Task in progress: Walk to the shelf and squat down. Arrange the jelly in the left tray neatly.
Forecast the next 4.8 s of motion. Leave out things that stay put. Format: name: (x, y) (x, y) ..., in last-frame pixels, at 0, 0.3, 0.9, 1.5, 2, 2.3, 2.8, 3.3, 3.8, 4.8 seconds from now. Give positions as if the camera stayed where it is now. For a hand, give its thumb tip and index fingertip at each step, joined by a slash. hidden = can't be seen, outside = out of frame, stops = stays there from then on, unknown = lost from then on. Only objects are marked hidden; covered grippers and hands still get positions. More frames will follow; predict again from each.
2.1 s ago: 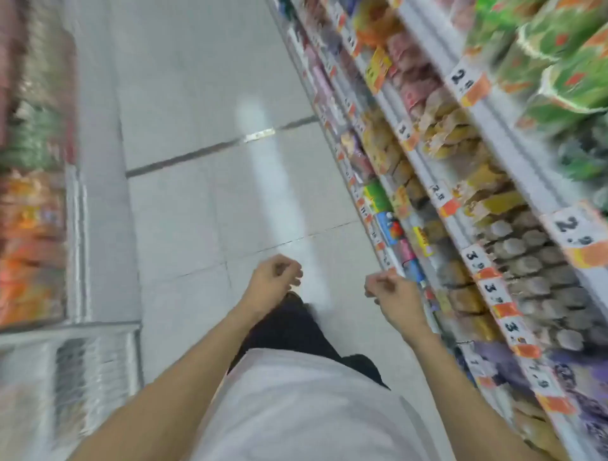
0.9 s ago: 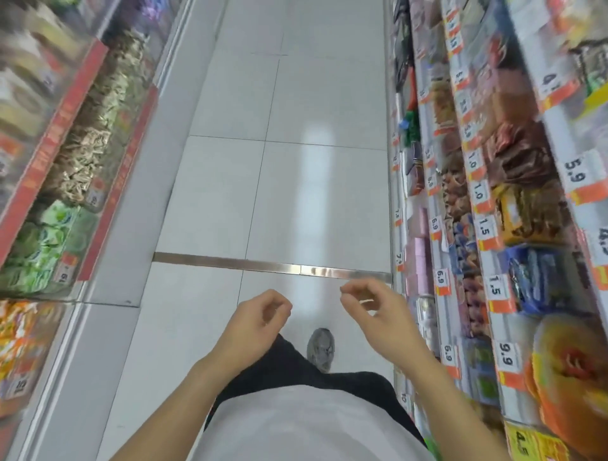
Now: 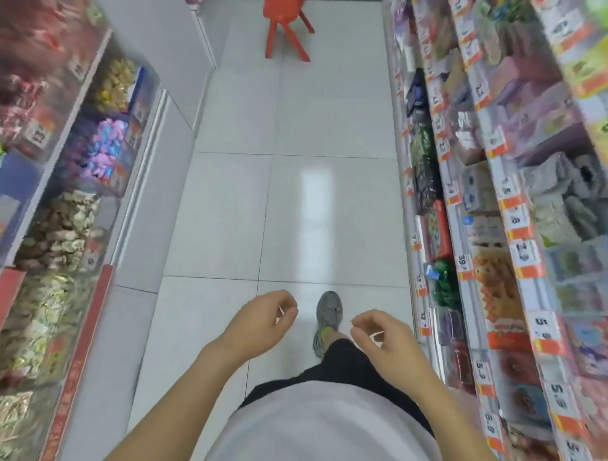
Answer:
left hand: (294, 309)/(296, 315) (285, 170)/(286, 176) outside outside outside outside outside outside outside outside
right hand: (353, 331)/(351, 330) (324, 150)/(321, 150) outside outside outside outside outside outside outside outside

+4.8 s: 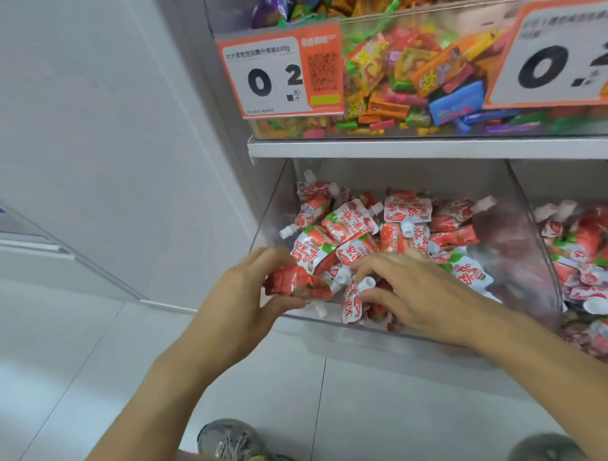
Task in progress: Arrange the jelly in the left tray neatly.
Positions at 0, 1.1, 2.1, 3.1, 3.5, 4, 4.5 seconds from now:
red and white jelly pouch: (295, 281) (284, 277) (349, 291) hidden hidden hidden hidden
red and white jelly pouch: hidden hidden (295, 303) (228, 293) (222, 307) (230, 300) (231, 306)
left hand: (310, 298)/(298, 268) (303, 290)/(295, 229) (297, 313)/(300, 303) (203, 271)/(210, 256) (214, 283)/(217, 274) (219, 262)/(225, 261) (228, 264)/(232, 265)
right hand: (359, 289)/(357, 283) (294, 282)/(289, 268) (346, 249)/(340, 256) (310, 295)/(284, 257) (338, 240)/(329, 238) (349, 221)/(349, 197) (307, 297)/(289, 268)

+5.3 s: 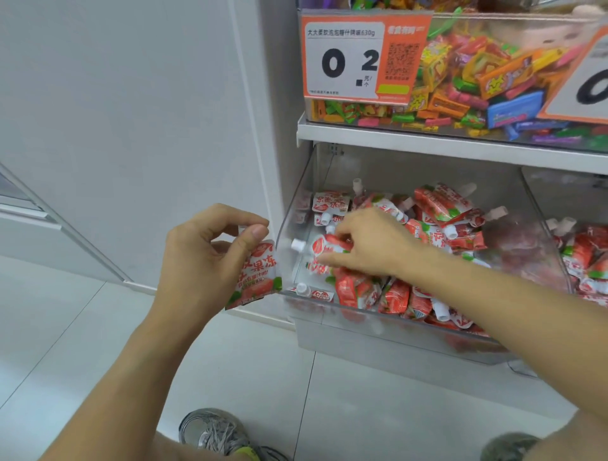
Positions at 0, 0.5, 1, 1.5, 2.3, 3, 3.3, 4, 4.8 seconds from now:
red and white jelly pouch: (256, 274) (254, 272) (261, 238) (318, 272) hidden hidden hidden hidden hidden
red and white jelly pouch: hidden (309, 274) (312, 278) (326, 241) (336, 225) (347, 236) (332, 233) (290, 226) (287, 225)
left hand: (260, 225)/(267, 225) (259, 225)/(265, 225) (256, 201)/(261, 196) (335, 247)/(323, 187) (330, 285)/(325, 272) (328, 278)/(331, 247) (335, 274)/(328, 236) (282, 235)/(270, 222) (281, 230)/(269, 220)
right hand: (318, 255)/(345, 248) (307, 283)/(324, 269) (333, 289)/(303, 270) (317, 252)/(319, 228) (329, 231)/(340, 221) (353, 257)/(343, 215) (345, 236)/(323, 215) (345, 262)/(320, 236) (350, 226)/(352, 218)

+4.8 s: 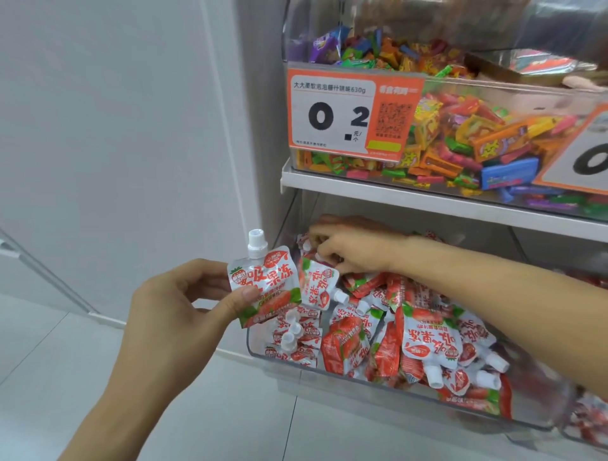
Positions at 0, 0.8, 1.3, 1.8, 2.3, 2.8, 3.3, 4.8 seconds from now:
red and white jelly pouch: (266, 283) (261, 279) (316, 261) (301, 249) (252, 246) (273, 246) (292, 240) (267, 237)
left hand: (258, 291)/(246, 276) (254, 286)/(240, 272) (301, 272)/(298, 250) (307, 268)/(301, 238) (255, 258)/(242, 232) (275, 256)/(263, 233) (296, 247)/(282, 224) (272, 248)/(256, 226)
right hand: (336, 269)/(338, 262) (300, 307)/(295, 284) (314, 292)/(299, 242) (344, 287)/(328, 247) (315, 254)/(319, 255) (317, 275)/(312, 269) (361, 280)/(340, 266) (321, 276)/(297, 262)

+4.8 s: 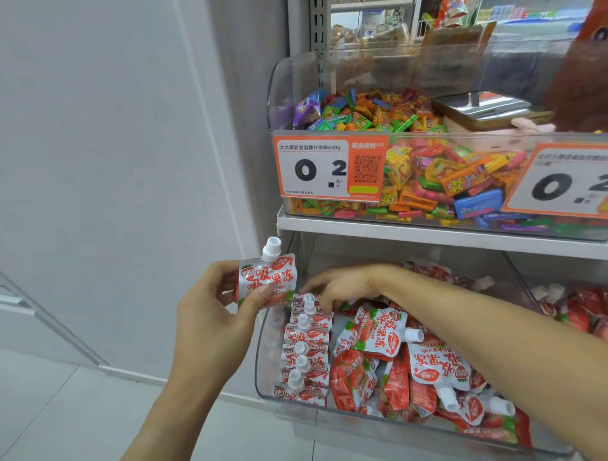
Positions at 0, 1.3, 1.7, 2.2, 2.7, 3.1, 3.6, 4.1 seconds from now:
red and white jelly pouch: hidden (354, 292) (352, 271) (320, 267) (321, 276) (309, 272) (306, 282) (310, 283)
red and white jelly pouch: hidden hidden hidden hidden (363, 303) (363, 303) (363, 303) (359, 290)
left hand: (272, 288)/(257, 268) (328, 364)/(319, 324) (332, 372)/(318, 330) (309, 376)/(311, 338) (306, 369)/(311, 336) (304, 373)/(311, 338) stops
right hand: (325, 310)/(301, 297) (345, 281)/(329, 270) (361, 289)/(342, 256) (323, 271)/(312, 259) (304, 272)/(314, 291) (315, 269)/(315, 262) (319, 294)/(316, 271) (369, 302)/(373, 262)

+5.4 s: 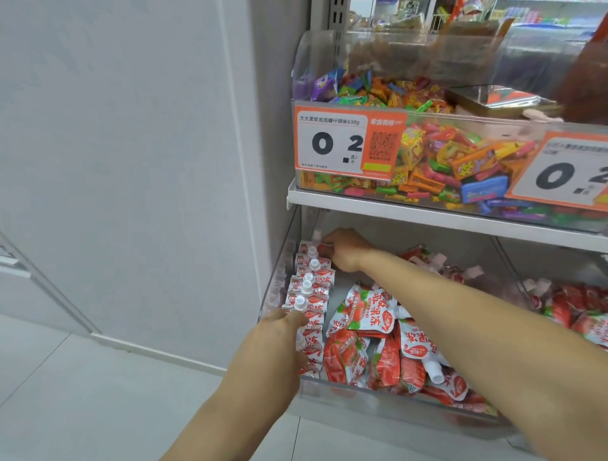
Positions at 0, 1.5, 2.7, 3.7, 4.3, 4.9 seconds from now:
red and white jelly pouch: (372, 311) (372, 311) (354, 303) (339, 321) (353, 302) (348, 335)
red and white jelly pouch: (419, 342) (453, 311) (458, 280) stops
red and white jelly pouch: (345, 356) (360, 341) (330, 297) (309, 294) (292, 295) (323, 304)
left hand: (300, 342)/(314, 308) (356, 350)/(360, 321) (351, 309)/(323, 293) (325, 303)/(304, 282) (313, 305)/(292, 285) (343, 320)/(336, 301)
right hand: (321, 246)/(320, 251) (436, 326)/(427, 289) (366, 332)/(355, 287) (351, 374)/(330, 310) (360, 319)/(336, 301) (367, 342)/(349, 313)

